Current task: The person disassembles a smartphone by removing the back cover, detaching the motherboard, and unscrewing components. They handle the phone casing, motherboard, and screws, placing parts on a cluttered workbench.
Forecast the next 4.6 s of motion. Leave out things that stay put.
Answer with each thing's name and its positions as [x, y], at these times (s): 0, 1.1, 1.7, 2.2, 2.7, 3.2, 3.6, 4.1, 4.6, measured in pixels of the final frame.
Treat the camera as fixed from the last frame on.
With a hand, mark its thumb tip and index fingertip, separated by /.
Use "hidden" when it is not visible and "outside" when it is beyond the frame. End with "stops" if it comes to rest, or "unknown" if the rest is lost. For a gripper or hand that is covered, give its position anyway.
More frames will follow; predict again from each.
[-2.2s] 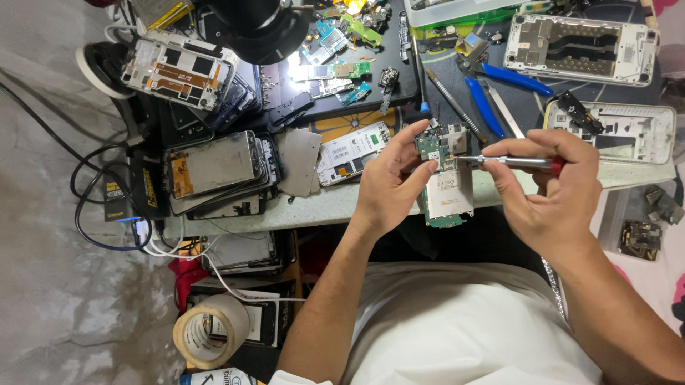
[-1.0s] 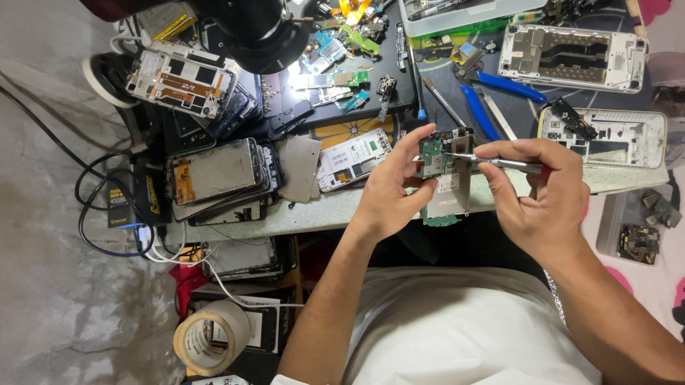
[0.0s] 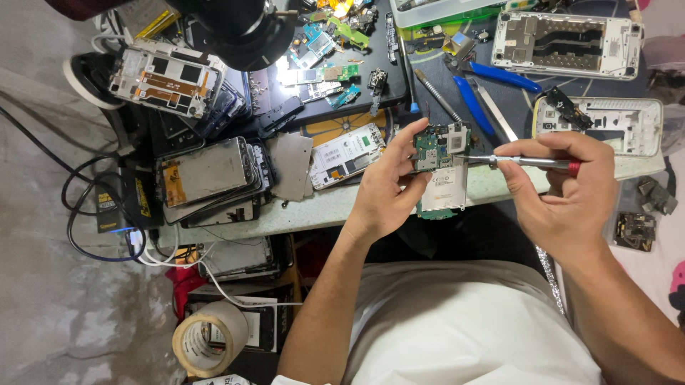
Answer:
silver screwdriver with red cap: [522, 161] [534, 165] [511, 170] [507, 173] [508, 175] [520, 172] [533, 161] [492, 164] [504, 147]
silver metal phone mid-frame: [443, 182] [445, 185] [442, 179] [436, 184] [442, 190] [444, 191] [448, 196] stops
left hand: [426, 178]/[424, 118] [426, 178]/[412, 121] [424, 172]/[405, 113] [432, 171]/[408, 118] [438, 176]/[417, 127] [437, 177]/[415, 127] [444, 182]/[422, 132] [447, 183]/[426, 133] [448, 186]/[428, 136]
right hand: [505, 166]/[551, 144] [520, 167]/[561, 153] [514, 168]/[525, 166] [508, 171]/[520, 168] [513, 172]/[524, 169] [523, 168]/[537, 169] [528, 164]/[570, 152] [476, 165]/[510, 149] [496, 148]/[526, 136]

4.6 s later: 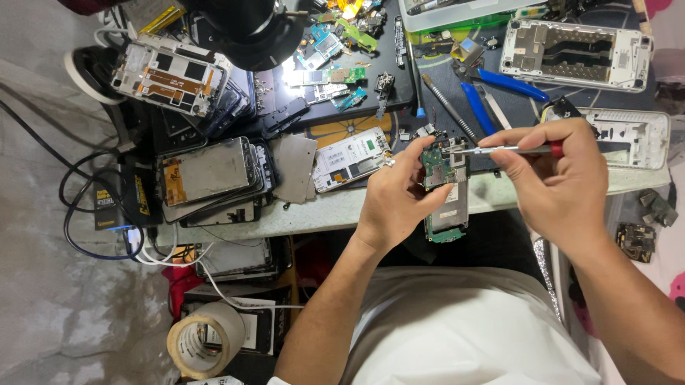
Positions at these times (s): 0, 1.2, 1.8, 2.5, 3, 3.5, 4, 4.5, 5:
silver screwdriver with red cap: [507, 151] [541, 138] [488, 170] [482, 169] [492, 173] [547, 152] [489, 181] [498, 179] outside
green phone motherboard: [442, 164] [448, 164] [443, 160] [443, 164] [446, 162] [493, 127] [441, 166] [412, 162] [417, 167]
silver metal phone mid-frame: [448, 200] [451, 199] [447, 202] [443, 205] [445, 205] [446, 185] [454, 201] [444, 168] [624, 90]
left hand: [450, 188]/[431, 138] [449, 191]/[432, 134] [443, 185]/[424, 140] [443, 190]/[432, 142] [445, 190]/[434, 135] [402, 160]/[428, 133] [421, 174]/[429, 136] [404, 155]/[406, 140] [405, 156]/[410, 140]
right hand: [499, 151]/[530, 140] [541, 134]/[569, 123] [458, 186]/[475, 143] [457, 188]/[479, 150] [462, 186]/[483, 144] [506, 158]/[526, 123] [457, 192]/[477, 150] [466, 186]/[470, 181] [661, 102]/[657, 97]

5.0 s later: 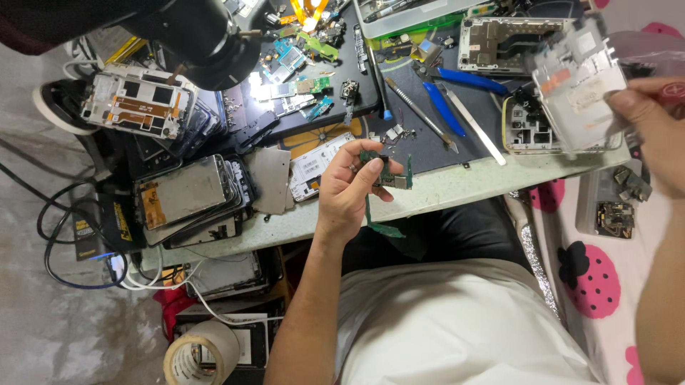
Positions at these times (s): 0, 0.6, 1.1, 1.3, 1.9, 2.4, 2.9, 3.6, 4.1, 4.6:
silver screwdriver with red cap: [672, 94] [602, 125] [599, 121] [588, 130] [584, 134] [446, 183] [460, 170] [481, 163] [480, 152] [464, 168]
green phone motherboard: [387, 173] [389, 175] [389, 175] [388, 174] [387, 174] [392, 178] [399, 171] [411, 160] [411, 155] [387, 159]
silver metal phone mid-frame: [579, 86] [559, 118] [569, 118] [564, 127] [564, 136] stops
left hand: [375, 163]/[379, 147] [376, 165]/[381, 151] [375, 164]/[380, 150] [375, 163]/[380, 148] [376, 167]/[378, 152] [387, 170]/[385, 155] [377, 170]/[386, 139] [378, 171]/[383, 168] [388, 170]/[387, 157] [396, 176]/[398, 159]
right hand: [615, 94]/[612, 90] [556, 139]/[577, 94] [564, 162]/[568, 92] [561, 164]/[566, 90] [552, 166]/[564, 84] [415, 190]/[414, 175] [425, 169]/[422, 166] [443, 158]/[433, 155] [441, 144]/[430, 145] [421, 160]/[417, 151]

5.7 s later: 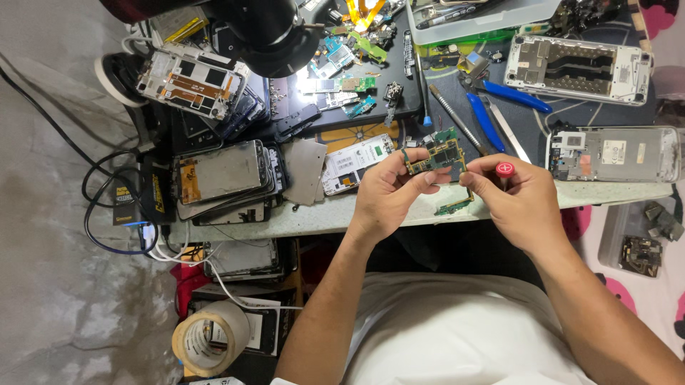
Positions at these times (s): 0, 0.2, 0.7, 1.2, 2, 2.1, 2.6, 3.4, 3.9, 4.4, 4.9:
silver screwdriver with red cap: [504, 179] [504, 180] [504, 182] [502, 184] [500, 182] [508, 181] [496, 185] [485, 189] [482, 183] [493, 184] [494, 179]
green phone motherboard: [439, 156] [439, 155] [437, 157] [437, 158] [442, 152] [441, 152] [439, 150] [438, 151] [437, 146] [436, 151] [329, 86]
left hand: [430, 173]/[434, 155] [430, 173]/[436, 154] [430, 172]/[434, 154] [430, 173]/[433, 155] [418, 163]/[430, 143] [418, 164]/[429, 142] [417, 162]/[426, 139] [416, 162]/[425, 140] [418, 158]/[428, 142] [409, 160]/[407, 128] [308, 98]/[294, 79]
right hand: [465, 179]/[466, 173] [467, 178]/[467, 172] [467, 179]/[466, 175] [466, 181]/[464, 177] [463, 181]/[461, 173] [466, 176]/[469, 159] [461, 175]/[465, 158] [452, 183]/[462, 163] [457, 175]/[466, 144] [460, 179]/[465, 156] [458, 180]/[459, 165]

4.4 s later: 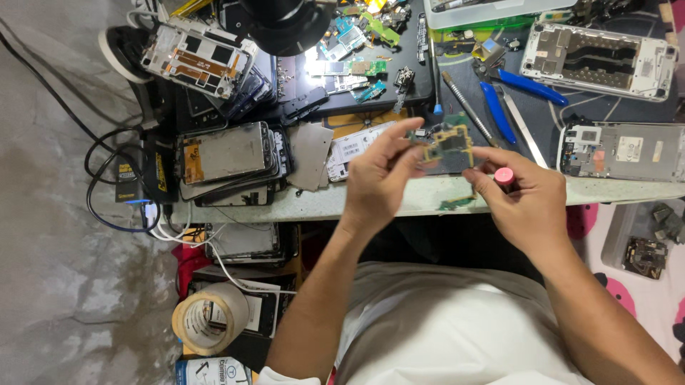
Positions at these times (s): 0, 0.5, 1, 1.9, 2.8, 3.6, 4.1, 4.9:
silver screwdriver with red cap: [505, 180] [505, 175] [505, 175] [492, 150] [495, 165] [502, 168] stops
green phone motherboard: [448, 143] [341, 73] [338, 63] [435, 153] [449, 158] [453, 155] [452, 156] [445, 167]
left hand: [420, 152]/[420, 119] [319, 84]/[305, 65] [313, 75]/[304, 58] [418, 166]/[410, 138] [438, 164]/[441, 153] [443, 164]/[441, 156] [441, 166]/[439, 158] [440, 162]/[437, 148]
right hand: [471, 174]/[477, 150] [468, 174]/[470, 160] [467, 173]/[470, 160] [458, 149]/[460, 133] [462, 163]/[465, 152] [464, 165]/[468, 157] [460, 172]/[462, 160] [462, 170]/[468, 160]

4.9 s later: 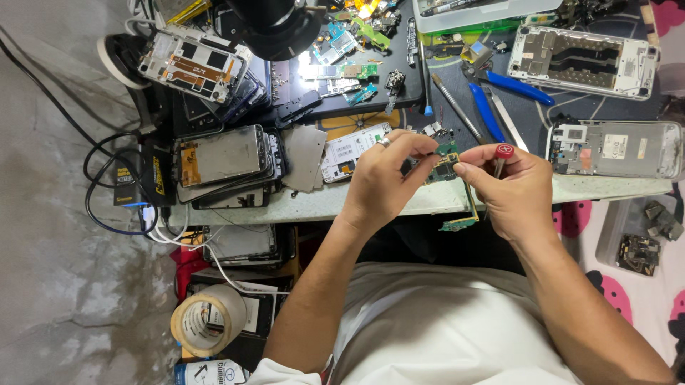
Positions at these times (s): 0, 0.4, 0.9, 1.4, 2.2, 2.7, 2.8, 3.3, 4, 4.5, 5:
silver screwdriver with red cap: [499, 167] [501, 166] [499, 166] [498, 165] [498, 163] [498, 162] [499, 162] [468, 75] [449, 83] stops
green phone motherboard: [442, 165] [443, 164] [443, 163] [442, 163] [444, 160] [443, 159] [444, 159] [444, 159] [441, 160] [405, 134] [354, 53]
left hand: [436, 160]/[433, 145] [419, 142]/[420, 135] [345, 91]/[354, 80] [328, 29]/[322, 23] [418, 175]/[413, 148] [427, 182]/[423, 160] [427, 183]/[423, 161] [429, 182]/[423, 161] [433, 186]/[420, 168] [403, 160]/[388, 146] [378, 139]/[338, 110]
right hand: [459, 168]/[465, 158] [461, 166]/[468, 158] [462, 164]/[468, 156] [461, 164]/[465, 156] [466, 158]/[464, 150] [467, 159]/[465, 150] [466, 160]/[466, 152] [471, 88]/[463, 55] [471, 198]/[485, 172] [447, 208]/[466, 165] [408, 110]/[424, 68]

